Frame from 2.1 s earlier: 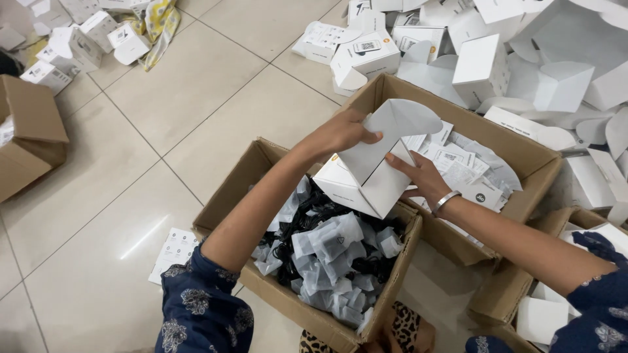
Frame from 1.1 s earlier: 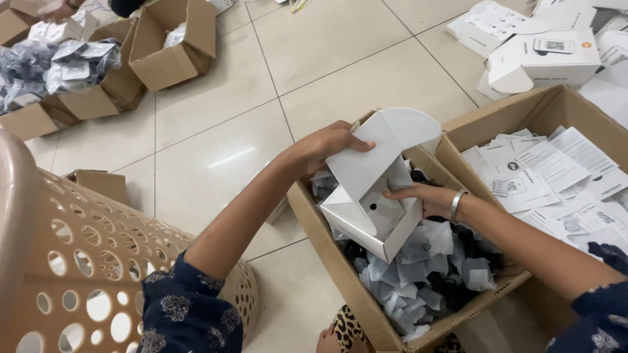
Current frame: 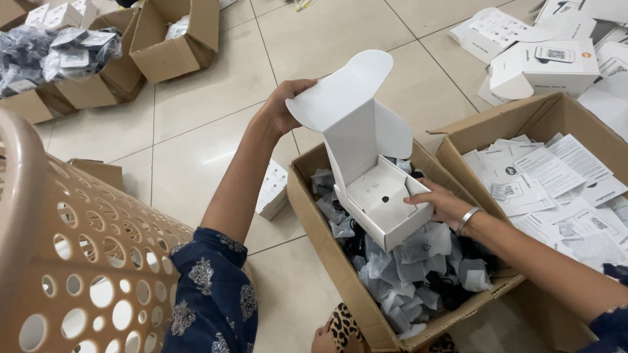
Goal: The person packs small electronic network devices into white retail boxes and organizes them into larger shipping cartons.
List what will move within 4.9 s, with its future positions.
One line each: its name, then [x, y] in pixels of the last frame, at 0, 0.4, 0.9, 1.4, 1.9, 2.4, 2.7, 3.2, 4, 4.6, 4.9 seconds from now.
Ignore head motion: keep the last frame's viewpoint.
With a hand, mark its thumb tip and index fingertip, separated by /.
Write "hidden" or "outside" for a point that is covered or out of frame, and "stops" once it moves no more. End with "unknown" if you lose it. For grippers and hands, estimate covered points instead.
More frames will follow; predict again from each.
white retail box: [383, 201] [390, 194] [414, 163] [453, 177] [485, 183] [592, 251] outside outside [563, 214] [426, 158] [406, 128]
folded white cardboard insert with round hole: [383, 194] [388, 183] [413, 156] [457, 177] [498, 188] outside outside outside hidden hidden hidden
black cable with translucent wrap: hidden hidden hidden hidden hidden [586, 251] outside outside [549, 200] [436, 169] [500, 132]
white cardboard inner tray: hidden hidden hidden hidden hidden [598, 227] outside outside [596, 185] [421, 152] [404, 124]
left hand: [312, 80]/[326, 89] [290, 97]/[299, 111] [403, 131]/[378, 130] [443, 133]/[423, 133] [475, 125]/[457, 139] outside/[594, 171] outside outside [583, 150]/[556, 145] [409, 111]/[403, 120] [375, 83]/[369, 91]
right hand: [407, 201]/[406, 185] [415, 190]/[414, 181] [440, 176]/[444, 159] [458, 204]/[475, 141] [517, 220]/[523, 162] outside outside outside [545, 229]/[546, 202] [432, 185]/[427, 153] [463, 137]/[476, 124]

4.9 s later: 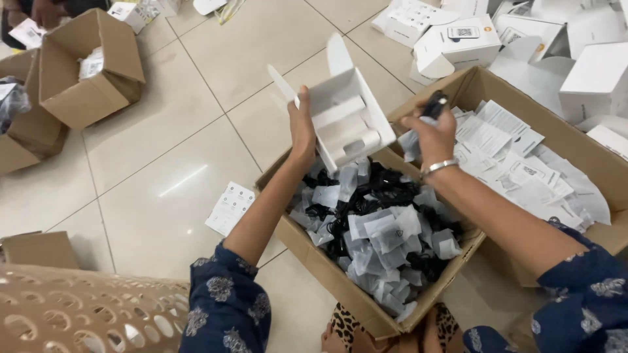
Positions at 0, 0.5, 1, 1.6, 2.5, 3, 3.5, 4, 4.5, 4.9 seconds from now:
white retail box: [345, 123] [371, 65] [435, 97] [460, 96] [585, 109] outside outside [487, 81] [460, 101] [437, 92]
white cardboard inner tray: [343, 120] [368, 65] [428, 101] [552, 35] outside hidden hidden hidden hidden hidden
white Jio leaflets: hidden hidden hidden [451, 105] [583, 116] outside outside [469, 91] [451, 110] [568, 72]
left hand: [305, 86]/[303, 93] [332, 32]/[317, 51] [425, 43]/[412, 56] [446, 38]/[431, 50] [588, 48]/[557, 52] outside outside [497, 18]/[482, 16] [460, 46]/[455, 49] [422, 45]/[412, 51]
right hand: [398, 123]/[406, 108] [419, 50]/[421, 42] [435, 114]/[432, 75] [582, 31]/outside outside unknown

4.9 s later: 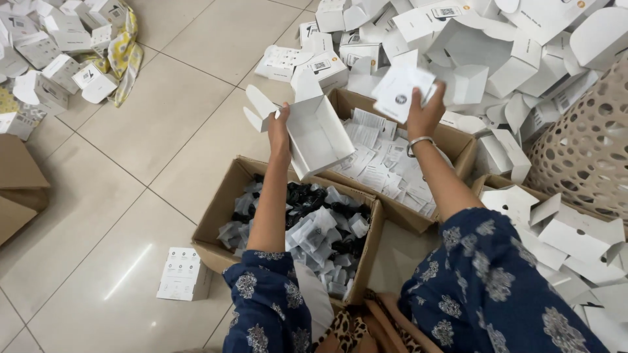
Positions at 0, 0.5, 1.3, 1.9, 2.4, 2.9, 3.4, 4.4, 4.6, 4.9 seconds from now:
white retail box: [318, 137] [344, 166] [344, 138] [359, 169] [348, 153] [428, 117] hidden hidden hidden hidden
white retail box: [184, 274] [184, 274] [184, 274] [184, 274] [184, 274] [184, 274] [184, 274] [188, 281] [184, 279] [132, 223]
left hand: [286, 105]/[283, 110] [332, 123]/[335, 126] [281, 110]/[317, 105] [340, 167]/[322, 171] [340, 144]/[326, 154] [346, 119]/[334, 109] [330, 124]/[317, 116] [214, 273]/[174, 263] [212, 275]/[169, 267] [172, 217]/[109, 224]
right hand: [411, 99]/[426, 92] [394, 100]/[374, 117] [366, 138]/[368, 106] [364, 160]/[371, 152] [358, 144]/[358, 138] [447, 91]/[437, 91] [407, 65]/[404, 73] [289, 276]/[271, 263] [288, 274]/[266, 262] [262, 261]/[251, 239]

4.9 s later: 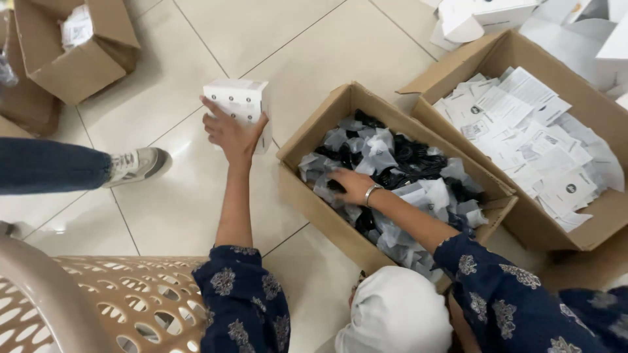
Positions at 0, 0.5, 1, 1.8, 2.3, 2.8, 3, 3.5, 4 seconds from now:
white retail box: [237, 113] [563, 77] outside outside [606, 169] [557, 172] [550, 177] [535, 179] [530, 179]
folded white cardboard insert with round hole: hidden hidden hidden [621, 149] [574, 142] [526, 170] [522, 178] [516, 181] [549, 170]
white cardboard inner tray: hidden hidden hidden [556, 168] [535, 165] hidden hidden hidden hidden
left hand: [265, 118]/[202, 103] [459, 50]/[472, 63] [558, 120]/[570, 142] [521, 142]/[547, 160] [517, 133]/[543, 149] [516, 130]/[481, 123] [511, 137]/[487, 124] [518, 132]/[486, 126] [511, 117]/[480, 135]
right hand: [339, 200]/[333, 172] [479, 136]/[576, 47] [585, 183]/outside outside [623, 156]/outside [534, 198]/[533, 151] [535, 210]/[541, 142] [533, 212]/[520, 162] [558, 198]/[560, 137]

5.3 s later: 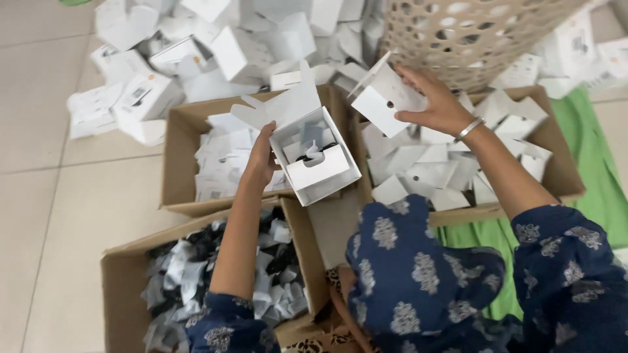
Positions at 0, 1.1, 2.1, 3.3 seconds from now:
white retail box: [314, 155] [298, 159] [125, 228] [196, 161]
black cable with translucent wrap: [312, 145] [301, 174] [206, 205] hidden
white cardboard inner tray: [317, 167] [309, 185] [144, 228] [227, 78]
white Jio leaflets: hidden hidden [92, 239] [198, 161]
left hand: [271, 125]/[282, 132] [257, 124]/[265, 131] [46, 271]/[67, 257] [131, 168]/[147, 166]
right hand: [397, 119]/[395, 68] [294, 174]/[295, 141] [178, 196]/[177, 185] [245, 79]/[252, 62]

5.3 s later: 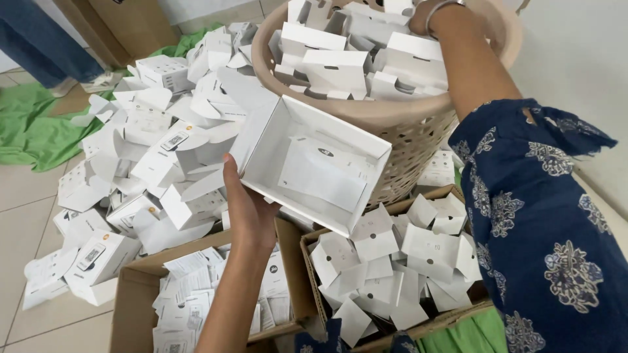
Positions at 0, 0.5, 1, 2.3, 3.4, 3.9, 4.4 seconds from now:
white retail box: [316, 165] [250, 212] outside outside outside outside outside
white Jio leaflets: [324, 172] [250, 221] outside outside outside outside [186, 258]
left hand: [228, 158]/[257, 151] [177, 216]/[195, 210] outside outside outside outside outside
right hand: [417, 27]/[419, 14] [234, 83]/[239, 78] [86, 332]/[105, 299] outside outside outside [175, 271]/[177, 260]

